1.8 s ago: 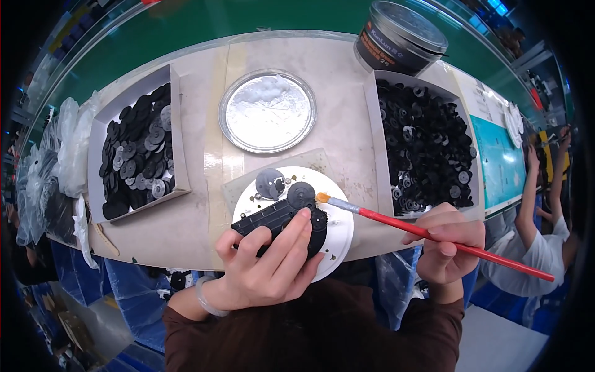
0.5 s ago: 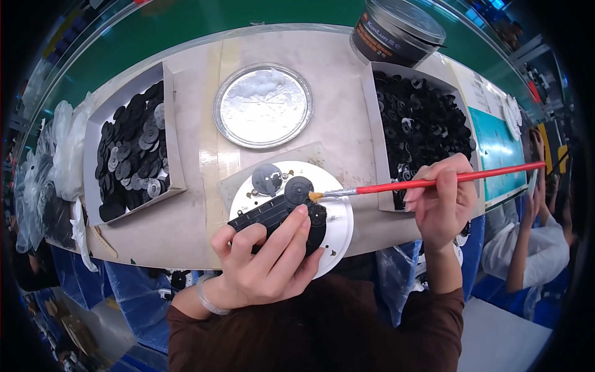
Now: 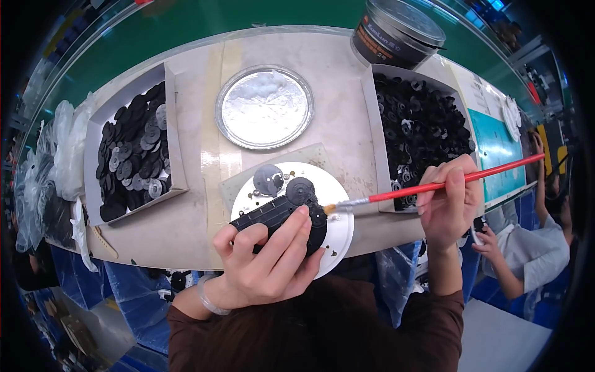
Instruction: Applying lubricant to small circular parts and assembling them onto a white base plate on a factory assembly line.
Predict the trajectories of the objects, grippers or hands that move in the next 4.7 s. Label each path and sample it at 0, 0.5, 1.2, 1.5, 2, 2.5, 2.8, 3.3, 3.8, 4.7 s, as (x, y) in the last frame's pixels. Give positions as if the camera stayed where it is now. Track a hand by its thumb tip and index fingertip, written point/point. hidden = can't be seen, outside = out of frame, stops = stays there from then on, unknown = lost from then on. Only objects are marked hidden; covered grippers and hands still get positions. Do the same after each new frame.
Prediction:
red-handled brush: (435, 186) (443, 200) (426, 111) (357, 105) (355, 117) stops
white base plate with black gear mechanism: (293, 219) (293, 219) (293, 219) (295, 230) (243, 24) (189, 18) stops
white base plate with black gear mechanism: hidden hidden hidden hidden hidden hidden hidden (172, 294) (178, 292) (128, 288)
left hand: (308, 249)/(302, 224) (308, 250)/(302, 224) (311, 246)/(300, 223) (313, 255)/(297, 237) (241, 29)/(233, 21) (151, 7)/(138, 30) (120, 271)/(133, 282) (189, 288)/(180, 288) (182, 284)/(179, 283) (99, 309)/(100, 292)
right hand: (454, 166)/(436, 179) (460, 186)/(439, 195) (413, 102)/(397, 99) (447, 100)/(425, 97) (478, 166)/(474, 151) (483, 195)/(480, 184) (462, 180)/(452, 171) (446, 171)/(436, 156) (464, 193)/(459, 185) (334, 237)/(327, 231)

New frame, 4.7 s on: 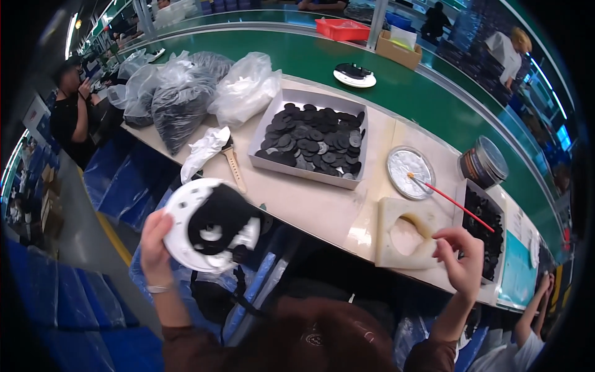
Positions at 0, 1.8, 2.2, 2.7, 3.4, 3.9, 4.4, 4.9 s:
white base plate with black gear mechanism: (212, 226) (405, 236) stops
large black plastic gear: hidden hidden hidden (390, 126) (421, 217) stops
left hand: (165, 217)/(179, 207) (420, 255)/(411, 242) (420, 256)/(413, 240) (420, 257)/(412, 243) (413, 254)/(421, 220) (408, 253)/(422, 221) (410, 254)/(417, 225) (408, 253)/(416, 224)
right hand: (439, 240)/(436, 236) (439, 200)/(435, 186) (340, 143)/(336, 136) (385, 140)/(383, 140) (427, 217)/(427, 229) (425, 214)/(425, 220) (480, 213)/(474, 221) (492, 227)/(495, 221)

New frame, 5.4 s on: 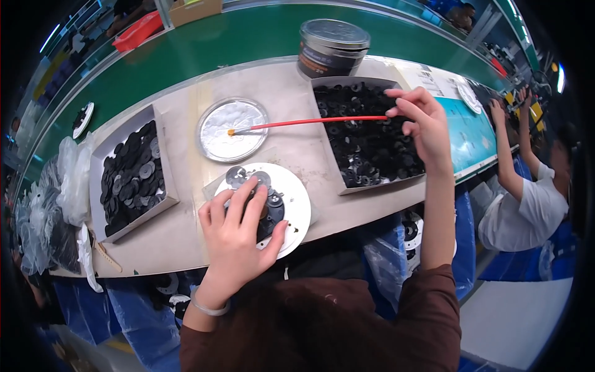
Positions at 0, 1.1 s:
right hand: (399, 99)/(400, 98) (352, 132)/(348, 131)

